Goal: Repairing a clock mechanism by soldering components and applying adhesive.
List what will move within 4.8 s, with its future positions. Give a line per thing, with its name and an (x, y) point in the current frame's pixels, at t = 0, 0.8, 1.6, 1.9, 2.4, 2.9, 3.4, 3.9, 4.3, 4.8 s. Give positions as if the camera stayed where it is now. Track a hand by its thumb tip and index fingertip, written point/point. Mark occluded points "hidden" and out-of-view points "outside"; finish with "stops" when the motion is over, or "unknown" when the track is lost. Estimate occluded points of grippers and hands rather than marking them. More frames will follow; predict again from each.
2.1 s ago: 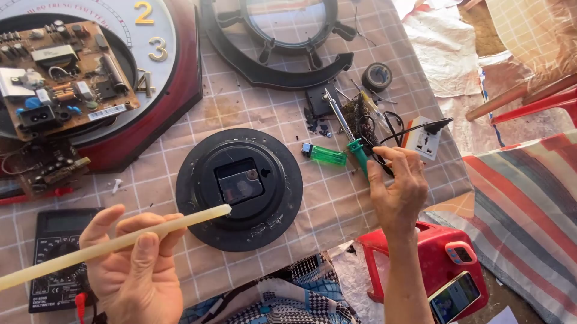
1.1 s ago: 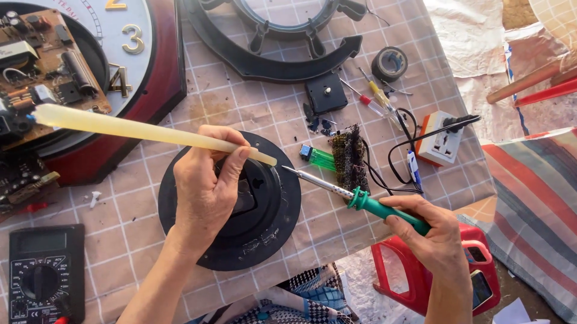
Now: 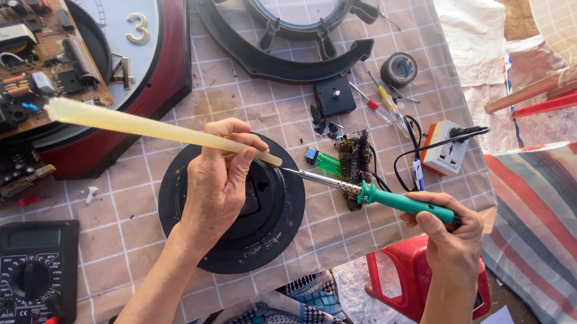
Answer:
long yellowish hot glue stick: (164, 131) (182, 134) (169, 138) (169, 135) (163, 134) (156, 132) (172, 132) (175, 135) stops
green-handled soldering iron: (366, 193) (357, 176) (355, 157) (392, 140) (435, 154) (388, 154) (373, 154) stops
left hand: (250, 147)/(245, 132) (258, 158)/(250, 133) (252, 159)/(244, 127) (253, 158)/(245, 125) (254, 153)/(246, 120) (251, 150)/(244, 120) (258, 151)/(251, 121) stops
right hand: (421, 214)/(413, 195) (409, 199)/(411, 182) (395, 172)/(375, 167) (452, 153)/(432, 136) (502, 160)/(464, 142) (450, 153)/(407, 142) (404, 146)/(388, 144) (400, 144)/(389, 145) (394, 145)/(382, 146) (398, 142)/(384, 145)

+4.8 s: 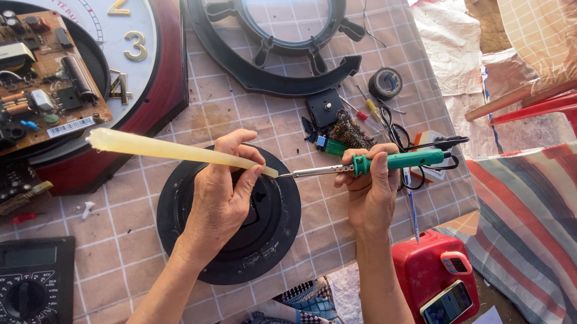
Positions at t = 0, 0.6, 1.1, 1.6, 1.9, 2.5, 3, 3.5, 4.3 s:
long yellowish hot glue stick: (182, 152) (186, 155) (186, 154) (185, 147) (185, 148) (189, 154) (194, 151) (195, 152) (188, 172)
green-handled soldering iron: (362, 165) (361, 165) (361, 167) (362, 168) (362, 169) (363, 172) (365, 197) (364, 187) (364, 188)
left hand: (257, 166)/(254, 135) (258, 167)/(256, 138) (257, 167)/(255, 137) (262, 171)/(256, 137) (261, 172)/(255, 136) (261, 174)/(259, 135) (262, 173)/(258, 137) (261, 174)/(257, 138) (272, 176)/(270, 163)
right hand: (388, 153)/(375, 156) (387, 153)/(376, 157) (383, 154)/(375, 159) (357, 166)/(361, 156) (359, 164)/(362, 156) (356, 169)/(362, 163) (350, 199)/(357, 189) (355, 182)/(359, 175) (353, 185)/(357, 176)

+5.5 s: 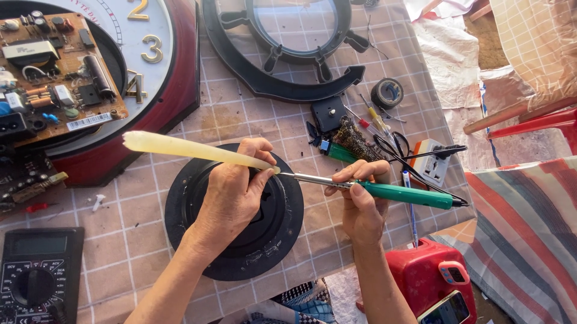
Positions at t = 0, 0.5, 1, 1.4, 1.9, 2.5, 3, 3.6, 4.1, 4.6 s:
long yellowish hot glue stick: (200, 151) (203, 149) (206, 152) (212, 159) (215, 161) (221, 167) (223, 164) (225, 162) (225, 160) (224, 155)
right hand: (359, 184)/(362, 177) (347, 187)/(352, 179) (355, 189)/(359, 179) (359, 189)/(363, 181) (352, 187)/(357, 179) (350, 187)/(355, 179) (350, 188)/(357, 180) (357, 184)/(362, 177) (354, 181)/(360, 175) (353, 176)/(358, 171)

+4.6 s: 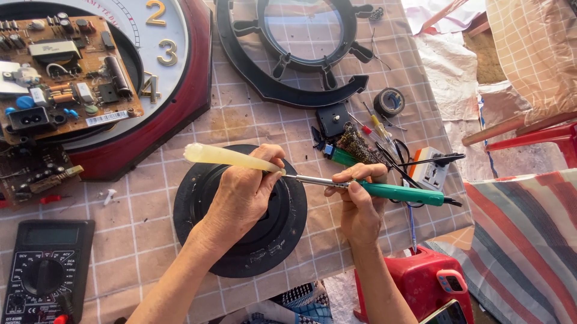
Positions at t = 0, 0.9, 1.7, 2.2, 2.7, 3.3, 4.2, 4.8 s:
long yellowish hot glue stick: (233, 158) (236, 162) (237, 162) (241, 166) (238, 167) (239, 165) (244, 170) (246, 171)
green-handled soldering iron: (363, 188) (363, 188) (364, 200) (363, 200) (364, 201) (363, 207) (362, 203) (365, 201)
left hand: (279, 173)/(286, 159) (280, 172)/(287, 161) (280, 172)/(287, 162) (282, 171)/(286, 166) (284, 171)/(286, 167) (284, 171)/(283, 165) (287, 170)/(283, 170) (285, 169)/(280, 173)
right hand: (356, 182)/(360, 177) (355, 183)/(360, 178) (356, 199)/(362, 192) (350, 197)/(356, 191) (354, 200)/(359, 193) (352, 207)/(359, 200) (347, 200)/(353, 195) (354, 197)/(362, 192)

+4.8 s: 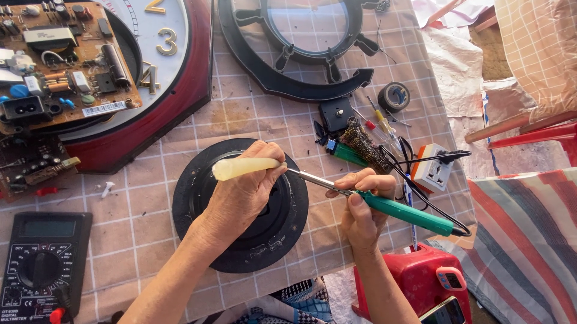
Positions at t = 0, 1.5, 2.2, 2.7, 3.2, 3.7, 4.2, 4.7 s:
long yellowish hot glue stick: (246, 166) (237, 184) (238, 185) (237, 179) (238, 179) (239, 181) (226, 173) (187, 147)
green-handled soldering iron: (368, 199) (366, 199) (366, 181) (362, 192) (360, 195) (358, 196) (357, 194) (354, 202)
left hand: (287, 165)/(282, 168) (281, 170)/(283, 174) (279, 171)/(282, 173) (279, 173)/(284, 172) (280, 173)/(284, 174) (278, 174)/(283, 174) (280, 174)/(283, 171) (278, 161)/(279, 160)
right hand: (357, 194)/(365, 190) (357, 197)/(364, 190) (364, 174)/(365, 170) (373, 186)/(354, 179) (368, 188)/(350, 185) (366, 189)/(348, 185) (364, 185)/(347, 184) (359, 196)/(344, 192)

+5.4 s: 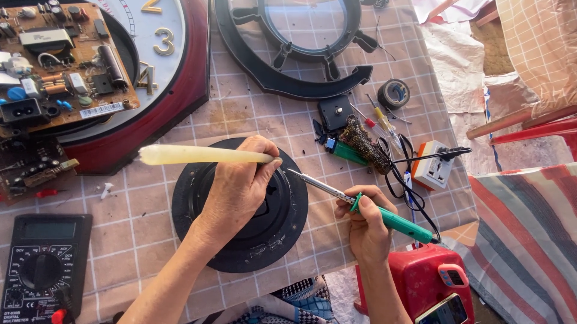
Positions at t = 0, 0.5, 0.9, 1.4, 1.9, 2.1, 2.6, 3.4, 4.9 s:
long yellowish hot glue stick: (207, 155) (213, 158) (217, 158) (219, 161) (223, 164) (223, 163) (221, 162) (141, 156) (81, 151)
green-handled soldering iron: (357, 203) (355, 206) (358, 214) (354, 211) (355, 213) (358, 212) (356, 217) (351, 226) (278, 253)
left hand: (280, 159)/(277, 160) (280, 160)/(278, 159) (278, 160)/(275, 164) (280, 160)/(276, 164) (281, 160)/(277, 164) (280, 161)/(277, 165) (281, 162)/(277, 164) (259, 148)/(257, 144) (217, 139)/(215, 134)
right hand: (364, 197)/(348, 193) (360, 200)/(344, 196) (360, 212)/(347, 203) (354, 207)/(343, 199) (356, 210)/(344, 201) (361, 210)/(347, 201) (361, 216)/(347, 206) (353, 222)/(342, 216) (261, 258)/(257, 246)

